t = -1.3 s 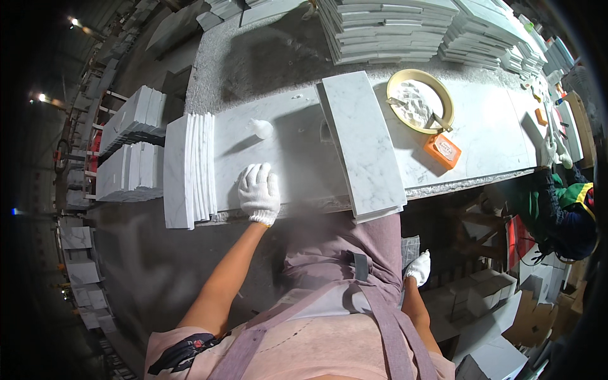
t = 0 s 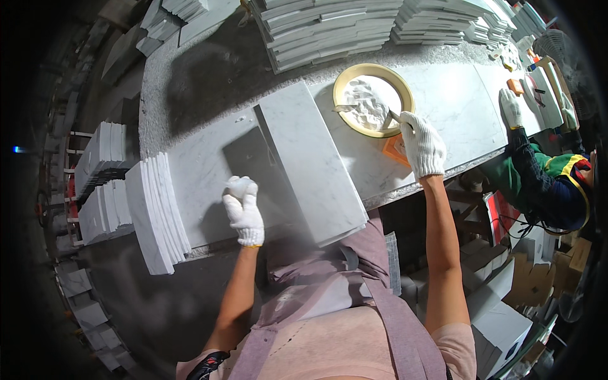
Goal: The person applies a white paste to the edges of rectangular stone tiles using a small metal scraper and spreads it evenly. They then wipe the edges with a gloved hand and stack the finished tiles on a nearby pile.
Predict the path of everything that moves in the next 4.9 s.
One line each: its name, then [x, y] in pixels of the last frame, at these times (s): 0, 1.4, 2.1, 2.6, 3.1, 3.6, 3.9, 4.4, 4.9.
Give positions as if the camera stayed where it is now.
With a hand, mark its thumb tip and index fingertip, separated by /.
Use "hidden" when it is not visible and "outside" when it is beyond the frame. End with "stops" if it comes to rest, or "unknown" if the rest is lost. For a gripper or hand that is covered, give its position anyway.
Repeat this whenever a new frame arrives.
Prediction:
small white squeeze bottle: [236, 187] [257, 161] [249, 191] [251, 192] [250, 191] [249, 190] [253, 190] stops
flat metal scraper blade: [395, 117] [373, 124] [314, 155] [307, 159] [363, 165] [322, 165] [312, 164] [298, 163] [292, 157]
left hand: [252, 186]/[236, 180] [264, 165]/[250, 155] [260, 191]/[246, 185] [263, 191]/[248, 185] [259, 191]/[242, 184] stops
right hand: [403, 124]/[403, 116] [387, 131]/[385, 126] [334, 165]/[335, 159] [326, 174]/[325, 163] [366, 182]/[360, 158] [332, 184]/[329, 178] [325, 177]/[322, 157] [313, 181]/[306, 161] [305, 174]/[300, 155]

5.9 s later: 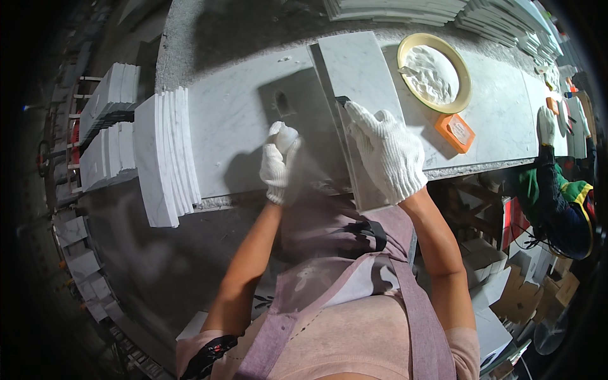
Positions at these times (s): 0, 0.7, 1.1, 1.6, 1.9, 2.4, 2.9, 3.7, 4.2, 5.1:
small white squeeze bottle: [286, 139] [288, 125] [303, 113] [312, 108] [314, 106] [314, 105] [312, 106] [257, 64] [266, 63] [266, 63]
flat metal scraper blade: [344, 103] [369, 140] [362, 146] [360, 148] [359, 149] [359, 149] [360, 149] [404, 180] [410, 133] [403, 148]
left hand: [297, 140]/[275, 126] [294, 135]/[278, 114] [287, 125]/[287, 99] [286, 120]/[297, 92] [285, 117]/[299, 91] [283, 121]/[298, 91] [284, 119]/[295, 92] [272, 68]/[255, 61] [247, 92]/[232, 78] [287, 208]/[296, 196]
right hand: [358, 132]/[353, 106] [372, 173]/[374, 146] [375, 180]/[373, 153] [373, 183]/[371, 152] [373, 185]/[369, 152] [371, 184]/[369, 153] [372, 184]/[369, 152] [405, 201]/[411, 171] [399, 171]/[418, 130] [383, 175]/[405, 145]

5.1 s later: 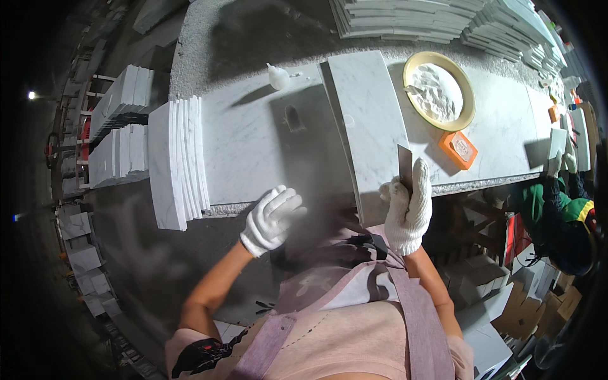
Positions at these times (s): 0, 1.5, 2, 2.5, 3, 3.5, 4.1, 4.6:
flat metal scraper blade: [406, 164] [409, 220] [453, 212] [490, 203] [453, 157] [351, 107] [345, 105] [341, 105]
left hand: [293, 219]/[302, 207] [342, 125]/[332, 94] [387, 78]/[380, 46] [396, 198]/[410, 161] [347, 186]/[353, 160] [391, 218]/[393, 200] [389, 221]/[388, 204] [385, 220]/[389, 205]
right hand: [386, 191]/[407, 162] [413, 232]/[417, 211] [445, 242]/[450, 231] [471, 220]/[471, 205] [439, 188]/[439, 173] [373, 126]/[366, 106] [373, 129]/[365, 114] [366, 130]/[360, 108]

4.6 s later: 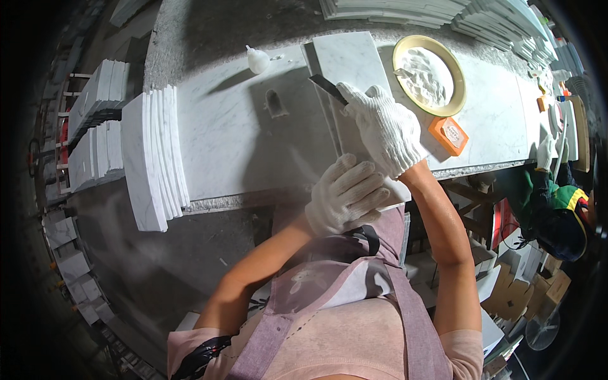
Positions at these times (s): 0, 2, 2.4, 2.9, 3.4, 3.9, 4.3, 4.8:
flat metal scraper blade: [328, 88] [369, 146] [338, 165] [382, 197] [433, 106] [416, 92] [424, 95] [384, 112]
left hand: [376, 209]/[381, 194] [353, 190]/[348, 167] [355, 179]/[348, 187] [353, 206]/[350, 203] [382, 221]/[387, 197] [364, 208]/[382, 198] [368, 205]/[383, 193] [368, 210]/[385, 198]
right hand: [355, 115]/[348, 91] [387, 186]/[389, 147] [369, 206]/[372, 165] [416, 196]/[409, 182] [444, 123]/[445, 109] [428, 100]/[426, 94] [438, 106]/[434, 99] [406, 122]/[399, 112]

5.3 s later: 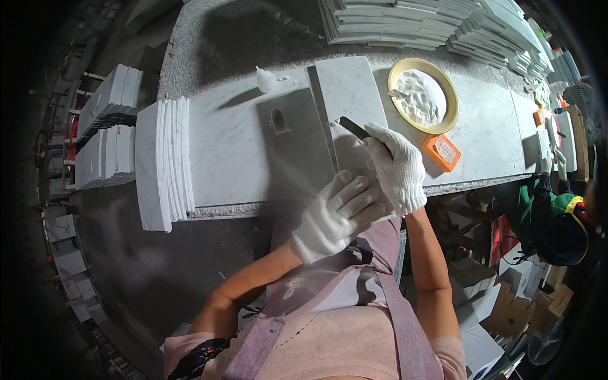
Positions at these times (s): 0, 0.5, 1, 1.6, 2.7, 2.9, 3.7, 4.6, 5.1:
flat metal scraper blade: [354, 128] [380, 123] [406, 148] [514, 182] [422, 200] [444, 198] [412, 187] [423, 221] [402, 198]
left hand: [365, 222]/[382, 207] [363, 222]/[379, 209] [363, 219]/[376, 208] [363, 223]/[368, 206] [372, 211]/[370, 195] [371, 208]/[369, 195] [368, 207]/[361, 196] [344, 249]/[344, 245] [307, 213]/[309, 196]
right hand: [372, 143]/[370, 127] [395, 144]/[397, 122] [400, 172]/[390, 161] [506, 189]/[502, 181] [418, 213]/[408, 206] [439, 208]/[429, 206] [412, 204]/[399, 197] [423, 236]/[412, 224] [401, 221]/[400, 196]

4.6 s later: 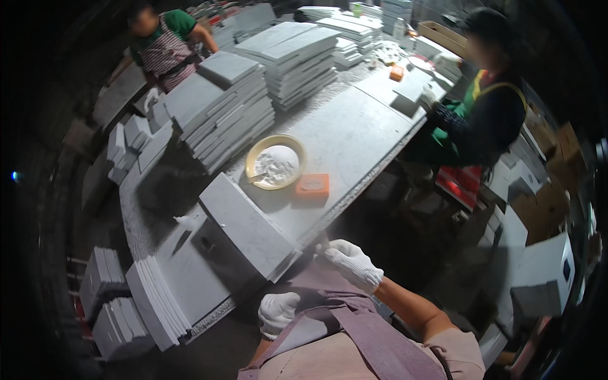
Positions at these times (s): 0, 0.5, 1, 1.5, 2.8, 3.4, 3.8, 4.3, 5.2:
small white squeeze bottle: [187, 222] [187, 222] [187, 222] [188, 221] [222, 258] [220, 258] [213, 263] [208, 241] [206, 235]
flat metal scraper blade: [323, 240] [283, 238] [261, 236] [255, 226] [226, 225] [224, 222] [237, 233] [239, 240] [239, 240]
left hand: [295, 299]/[294, 296] [254, 290]/[247, 278] [207, 258]/[195, 257] [198, 223]/[185, 223] [233, 257]/[224, 256] [232, 257]/[222, 256] [226, 263]/[218, 259] [216, 250]/[204, 236] [209, 245]/[205, 228]
right hand: [327, 250]/[321, 249] [291, 252]/[286, 239] [274, 245]/[266, 228] [265, 243]/[259, 216] [241, 234]/[232, 222] [239, 233]/[228, 220] [253, 243]/[241, 230] [258, 251]/[241, 237] [259, 252]/[242, 237]

